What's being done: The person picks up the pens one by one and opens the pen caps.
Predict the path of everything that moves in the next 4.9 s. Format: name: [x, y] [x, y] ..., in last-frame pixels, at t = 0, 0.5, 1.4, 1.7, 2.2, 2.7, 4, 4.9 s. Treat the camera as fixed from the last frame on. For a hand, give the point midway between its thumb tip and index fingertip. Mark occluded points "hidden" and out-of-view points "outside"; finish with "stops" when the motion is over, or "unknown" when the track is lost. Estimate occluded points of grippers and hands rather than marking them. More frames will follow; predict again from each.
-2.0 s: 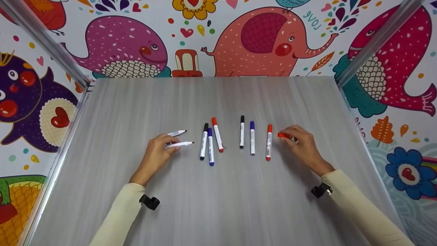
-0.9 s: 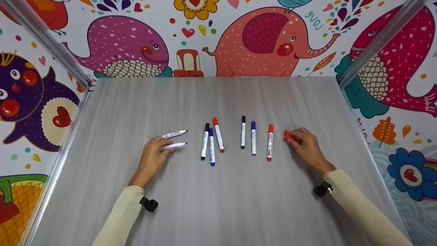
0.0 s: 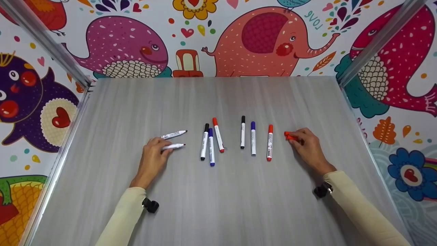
left hand: [171, 150] [172, 150] [170, 149] [172, 148] [174, 149] [179, 151] [192, 158] [201, 161]
right hand: [289, 142] [288, 142] [288, 140] [287, 140] [287, 140] [284, 140] [271, 142] [255, 141]

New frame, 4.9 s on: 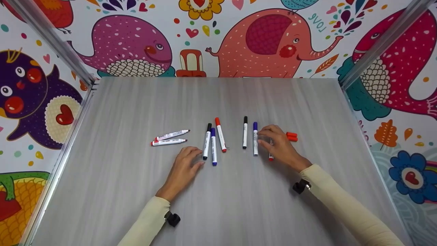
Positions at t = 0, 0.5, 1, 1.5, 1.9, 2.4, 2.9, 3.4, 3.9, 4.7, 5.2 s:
white marker with black end: [207, 143] [207, 143] [207, 143] [207, 143] [207, 143] [207, 143] [207, 143] [207, 142] [209, 143] [226, 147] [232, 147]
black marker cap: [209, 127] [209, 127] [209, 127] [209, 127] [209, 127] [209, 127] [209, 127] [209, 127] [212, 126] [231, 131] [242, 134]
left hand: [203, 160] [207, 160] [210, 160] [210, 160] [208, 159] [207, 157] [208, 156] [207, 155] [210, 155] [222, 158] [231, 155]
right hand: [257, 142] [250, 142] [240, 141] [230, 140] [222, 137] [213, 133] [211, 131] [208, 131] [210, 130] [229, 132] [238, 136]

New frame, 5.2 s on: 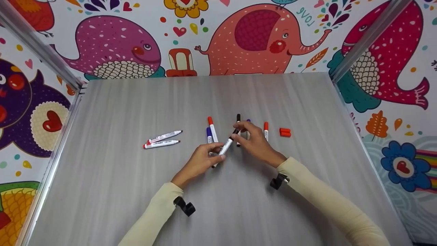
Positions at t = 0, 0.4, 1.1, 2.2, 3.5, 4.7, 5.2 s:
black marker cap: [236, 133] [241, 139] [242, 145] [242, 147] [240, 150] [239, 154] [238, 154]
right hand: [232, 135] [238, 141] [238, 149] [234, 153] [234, 156] [235, 160] [235, 160]

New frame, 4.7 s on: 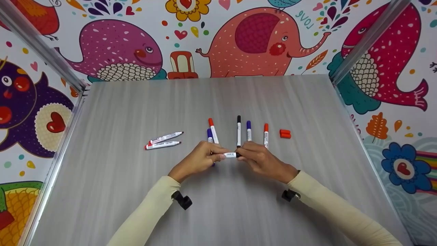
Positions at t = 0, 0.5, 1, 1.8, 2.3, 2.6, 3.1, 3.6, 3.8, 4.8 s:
white marker with black end: [227, 155] [226, 155] [185, 138] [185, 142] [176, 148] [171, 151] [164, 152] [161, 152] stops
black marker cap: [238, 155] [237, 155] [256, 147] [282, 135] [282, 138] [282, 140] [284, 140] stops
left hand: [228, 159] [227, 158] [190, 143] [187, 149] [179, 153] [175, 155] [169, 155] [166, 155] stops

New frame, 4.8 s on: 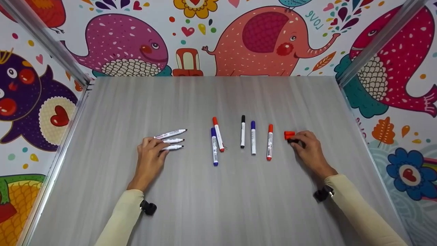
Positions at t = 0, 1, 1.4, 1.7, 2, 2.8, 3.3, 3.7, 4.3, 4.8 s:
left hand: [169, 150] [168, 150] [173, 151] [178, 154] [183, 157] [194, 160] [200, 162] [206, 162] [212, 163] [215, 163]
right hand: [291, 145] [293, 142] [290, 142] [284, 143] [281, 142] [264, 141] [255, 140] [246, 139] [231, 139] [223, 139]

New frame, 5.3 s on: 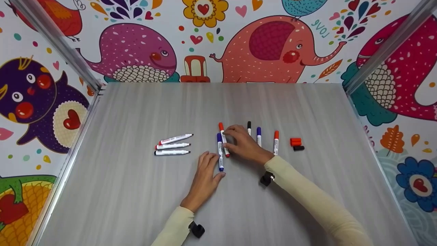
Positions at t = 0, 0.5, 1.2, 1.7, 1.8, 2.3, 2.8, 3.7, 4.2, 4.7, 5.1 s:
white marker with blue cap: [221, 152] [221, 152] [220, 152] [222, 156] [223, 156] [232, 163] [234, 159] stops
left hand: [223, 168] [222, 167] [221, 167] [222, 170] [223, 171] [231, 174] [233, 168] [234, 163] stops
right hand: [222, 143] [218, 142] [218, 141] [222, 143] [223, 143] [230, 148] [239, 148] [243, 158] [241, 164] stops

